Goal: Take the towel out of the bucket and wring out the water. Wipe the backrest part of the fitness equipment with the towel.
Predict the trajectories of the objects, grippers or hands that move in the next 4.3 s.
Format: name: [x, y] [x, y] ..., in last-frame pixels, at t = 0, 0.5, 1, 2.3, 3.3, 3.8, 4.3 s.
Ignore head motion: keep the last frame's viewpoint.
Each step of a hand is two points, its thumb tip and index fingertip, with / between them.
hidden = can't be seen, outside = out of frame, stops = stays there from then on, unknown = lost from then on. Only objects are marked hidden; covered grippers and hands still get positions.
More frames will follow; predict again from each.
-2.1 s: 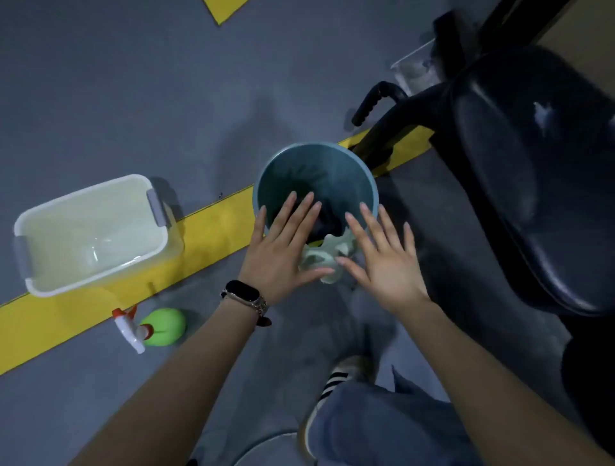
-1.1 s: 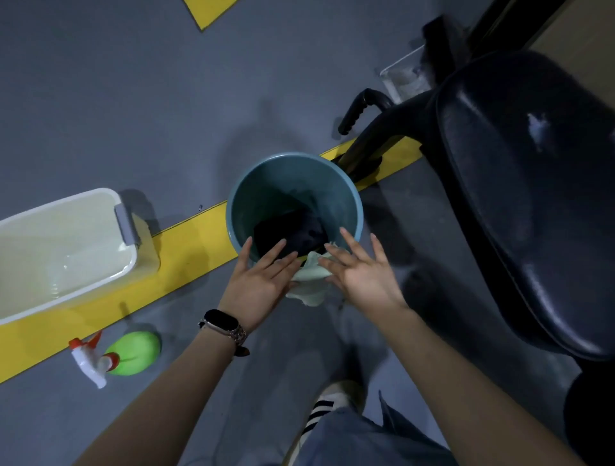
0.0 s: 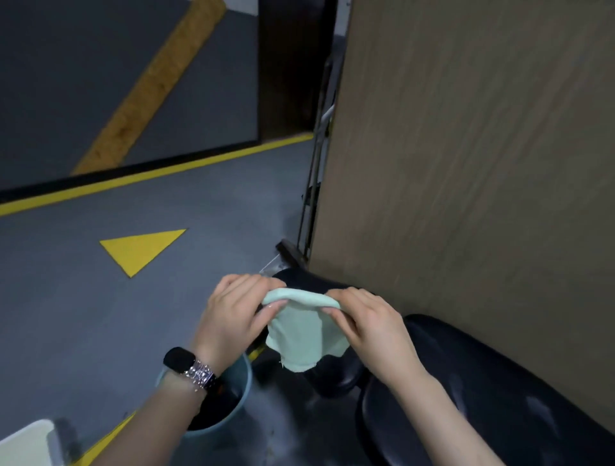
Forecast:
light green towel: [304, 327] [540, 453] outside [444, 455] [412, 404] [390, 339] [370, 310]
left hand: [284, 294]/[281, 289] [499, 378]/[487, 363] outside [424, 393]/[419, 383] [358, 381]/[360, 354] [331, 365]/[336, 338] [334, 371]/[341, 342]
right hand: [326, 305]/[323, 302] [584, 422]/[555, 399] outside [462, 420]/[464, 411] [376, 424]/[387, 389] [367, 351]/[368, 327] [352, 315]/[357, 294]

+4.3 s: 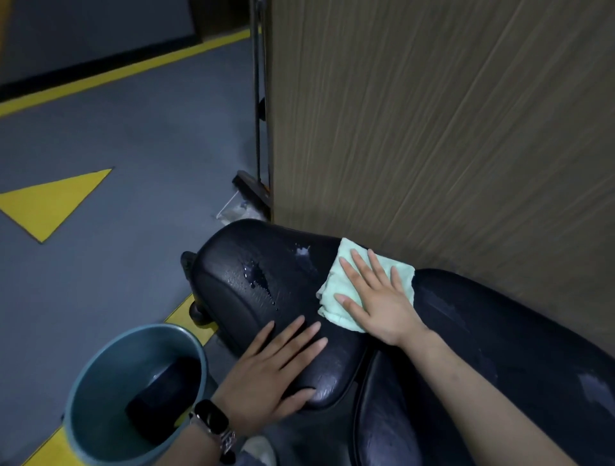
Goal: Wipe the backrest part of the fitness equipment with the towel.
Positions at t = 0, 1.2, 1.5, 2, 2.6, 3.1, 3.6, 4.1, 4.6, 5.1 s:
light green towel: [365, 285] [288, 249] [291, 251] [354, 281] [315, 258] [256, 239] [294, 255] [351, 293] [302, 261] [245, 239]
left hand: [314, 385]/[322, 337] [314, 382]/[320, 332] [313, 382]/[318, 333] [311, 388]/[314, 335] [300, 378]/[301, 324] [290, 368]/[289, 317] [291, 368]/[291, 318] [284, 369]/[283, 320] [264, 357]/[262, 312] [248, 356]/[248, 314]
right hand: [338, 295]/[343, 256] [266, 259]/[264, 226] [269, 261]/[268, 228] [338, 294]/[332, 256] [290, 262]/[292, 231] [231, 243]/[238, 214] [270, 264]/[272, 232] [332, 304]/[331, 264] [275, 266]/[281, 234] [215, 243]/[227, 215]

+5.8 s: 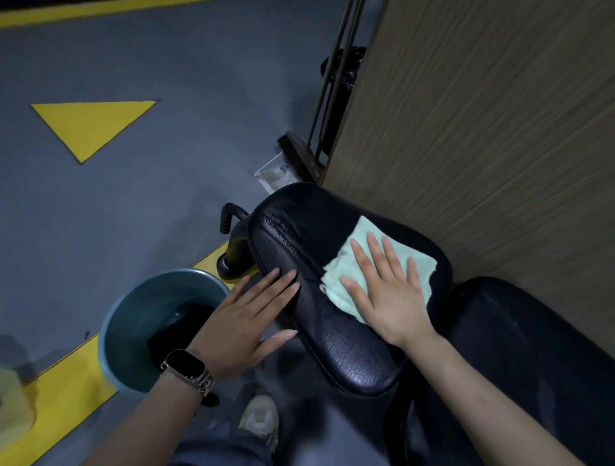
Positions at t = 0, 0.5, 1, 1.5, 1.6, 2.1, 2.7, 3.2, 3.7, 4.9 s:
light green towel: [377, 273] [397, 298] [332, 231] [305, 216] [314, 224] [388, 308] [372, 309] [312, 254] [288, 234] [366, 350]
left hand: [294, 325]/[293, 283] [291, 325]/[292, 282] [277, 316]/[278, 271] [271, 315]/[274, 273] [270, 314]/[273, 271] [256, 293]/[261, 250] [250, 267]/[255, 230] [224, 259]/[255, 222] [219, 250]/[245, 215] [233, 260]/[264, 225]
right hand: [350, 278]/[357, 237] [368, 303]/[379, 259] [301, 231]/[315, 200] [275, 217]/[286, 187] [285, 228]/[294, 195] [358, 316]/[368, 270] [335, 308]/[352, 275] [274, 255]/[295, 217] [248, 235]/[269, 197] [321, 365]/[349, 319]

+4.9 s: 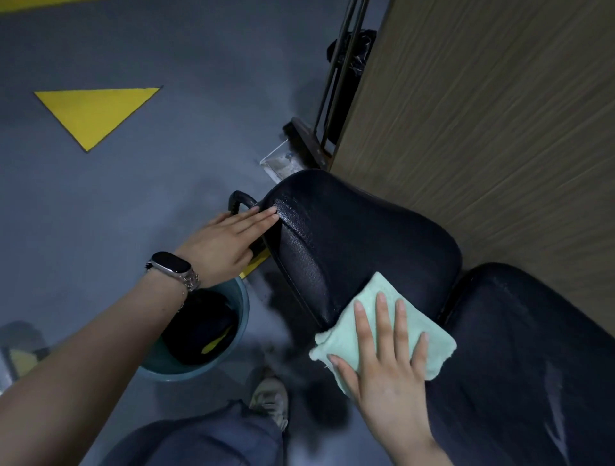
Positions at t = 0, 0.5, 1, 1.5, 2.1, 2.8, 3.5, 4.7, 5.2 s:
light green towel: [381, 334] [329, 247] [320, 225] [378, 300] [419, 289] [436, 255] [382, 325] [383, 254] [354, 302]
left hand: [248, 246]/[277, 212] [248, 244]/[278, 210] [250, 241]/[275, 202] [273, 254]/[303, 222] [288, 255]/[317, 226] [298, 246]/[326, 215] [298, 245]/[322, 216] [282, 235]/[305, 208] [265, 227]/[286, 200]
right hand: [335, 348]/[363, 305] [288, 252]/[310, 216] [282, 233]/[297, 192] [340, 307]/[356, 273] [384, 289]/[403, 251] [404, 249]/[425, 224] [340, 327]/[363, 292] [344, 249]/[372, 217] [311, 313]/[337, 275]

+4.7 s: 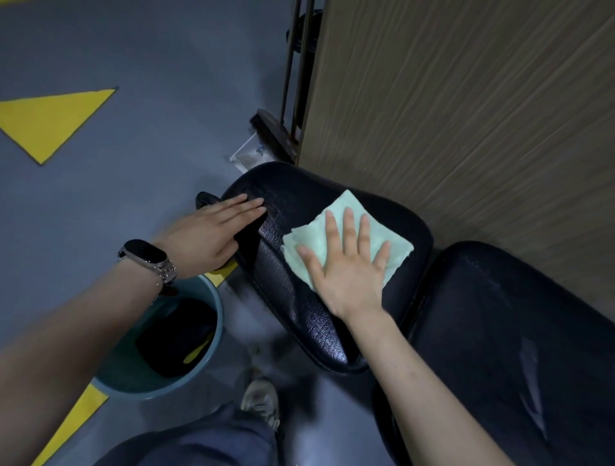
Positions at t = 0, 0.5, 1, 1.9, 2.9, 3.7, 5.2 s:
light green towel: [346, 245] [320, 297] [328, 228] [309, 240] [294, 209] [283, 227] [319, 227]
left hand: [235, 236]/[261, 204] [215, 229]/[240, 198] [215, 224]/[239, 191] [219, 227]/[242, 190] [211, 223]/[235, 191] [209, 224]/[230, 189] [224, 242]/[256, 208]
right hand: [304, 244]/[332, 208] [275, 314]/[301, 271] [287, 232]/[310, 192] [265, 239]/[294, 201] [246, 216]/[277, 176] [239, 229]/[263, 190] [287, 225]/[300, 192]

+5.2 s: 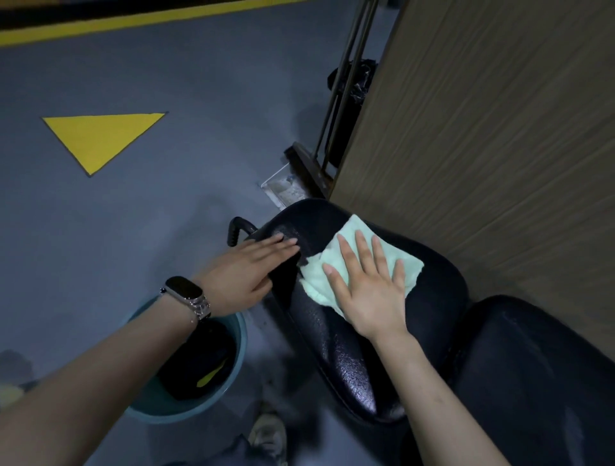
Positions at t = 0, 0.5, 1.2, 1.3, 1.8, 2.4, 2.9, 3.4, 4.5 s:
light green towel: [358, 269] [401, 346] [429, 275] [431, 274] [401, 252] [426, 264] [412, 258] [335, 222] [357, 235]
left hand: [268, 275]/[299, 244] [279, 308]/[310, 286] [334, 324]/[349, 289] [340, 327]/[356, 291] [345, 333]/[364, 291] [346, 333]/[365, 291] [344, 334]/[365, 289] [341, 333]/[363, 288] [335, 327]/[355, 284]
right hand: [329, 265]/[341, 233] [373, 349]/[384, 302] [424, 272]/[433, 239] [426, 268]/[431, 237] [388, 244]/[393, 212] [416, 262]/[425, 225] [397, 258]/[408, 222] [322, 218]/[336, 187] [344, 226]/[353, 203]

